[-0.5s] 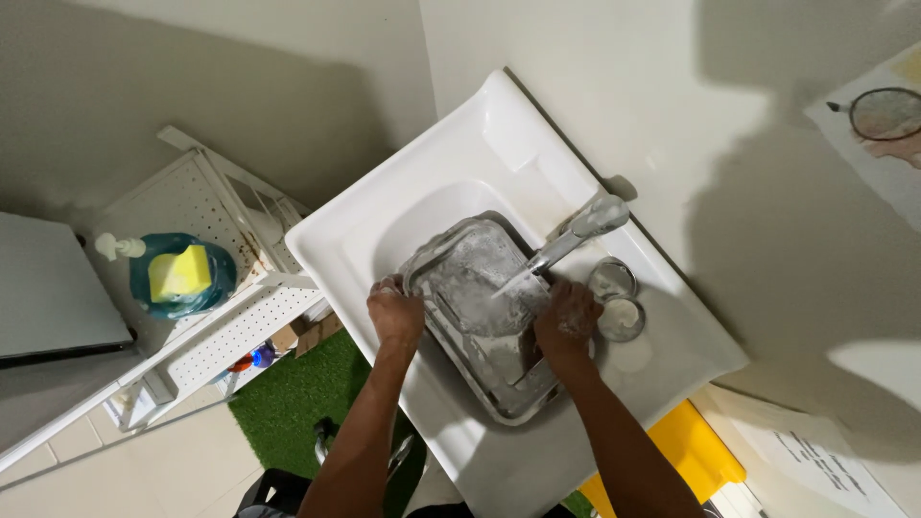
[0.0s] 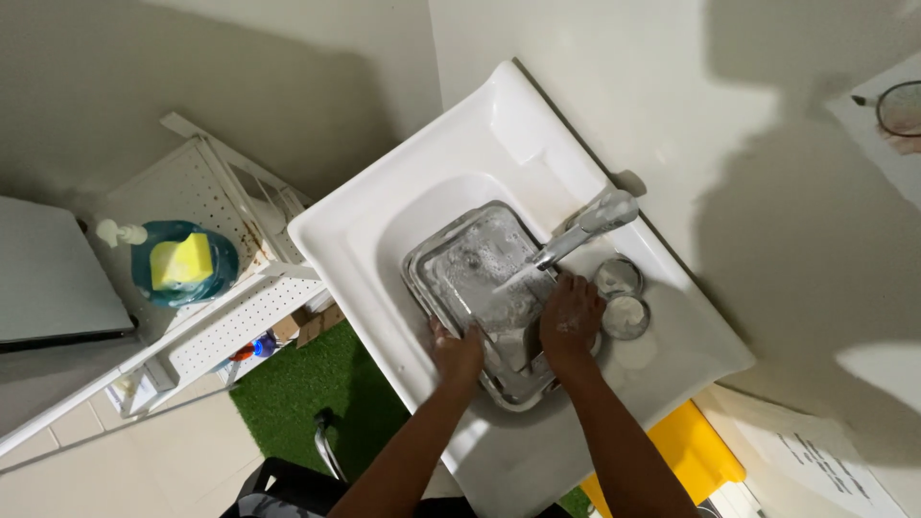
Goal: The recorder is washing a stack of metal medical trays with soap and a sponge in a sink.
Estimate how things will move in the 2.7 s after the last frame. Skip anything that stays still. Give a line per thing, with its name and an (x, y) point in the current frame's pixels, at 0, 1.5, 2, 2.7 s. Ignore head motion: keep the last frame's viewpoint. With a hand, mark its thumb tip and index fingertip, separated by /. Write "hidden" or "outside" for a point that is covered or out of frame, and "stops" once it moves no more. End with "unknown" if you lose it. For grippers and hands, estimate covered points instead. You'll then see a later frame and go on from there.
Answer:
rectangular metal tray: (492, 302) (490, 288) (480, 286) (467, 314)
left hand: (473, 324)/(427, 322) (450, 317)/(428, 305) (439, 311)/(428, 302) (439, 318)/(421, 307)
right hand: (556, 295)/(564, 279) (549, 279)/(555, 265) (538, 272)/(542, 267) (522, 300)/(519, 285)

